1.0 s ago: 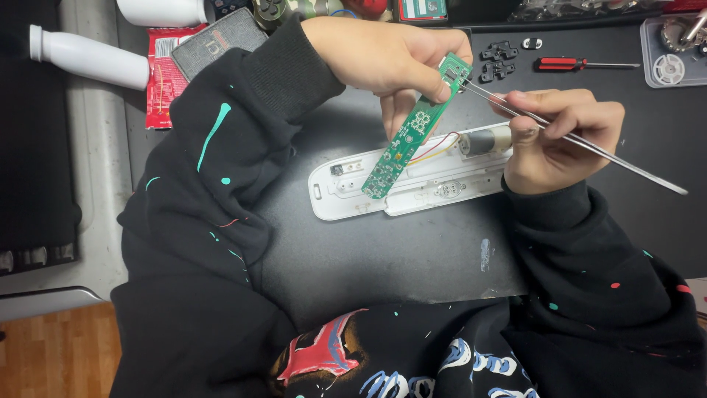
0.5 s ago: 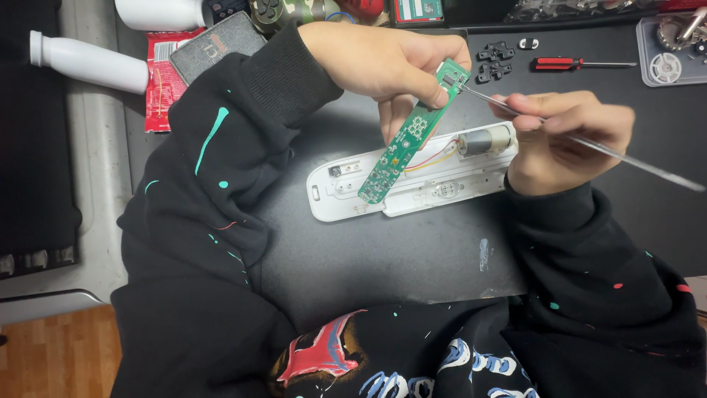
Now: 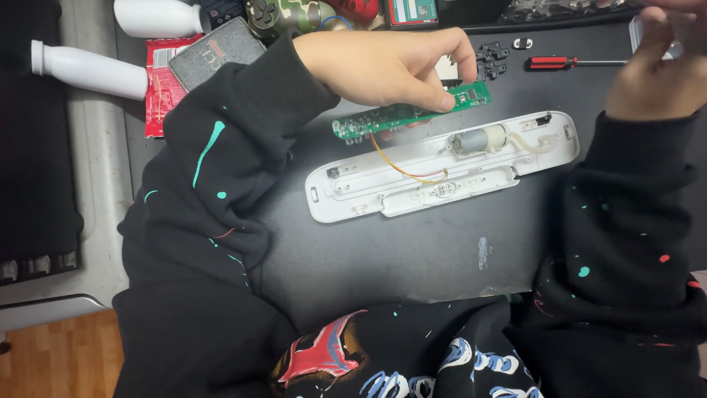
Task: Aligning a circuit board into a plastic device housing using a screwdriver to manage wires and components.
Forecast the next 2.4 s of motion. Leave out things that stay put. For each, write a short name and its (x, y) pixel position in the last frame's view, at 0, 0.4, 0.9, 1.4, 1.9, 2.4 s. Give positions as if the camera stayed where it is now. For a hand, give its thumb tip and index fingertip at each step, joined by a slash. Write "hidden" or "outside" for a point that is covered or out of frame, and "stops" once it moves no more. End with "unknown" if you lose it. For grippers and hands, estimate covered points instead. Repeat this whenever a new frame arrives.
green circuit board: (411, 113) (416, 122) (417, 133) (415, 156) (413, 160) (404, 153)
long metal tweezers: (592, 51) (599, 12) (560, 29) (553, 34) stops
left hand: (449, 102)/(464, 87) (447, 132)/(455, 123) (428, 158)/(456, 127) (414, 181)/(454, 149) (414, 185)/(452, 153) (403, 168)/(417, 142)
right hand: (665, 12)/(651, 11) (612, 13)/(614, 9) (594, 14)/(575, 15) (595, 15)/(571, 14) (573, 27)/(575, 21) (576, 27)/(580, 1)

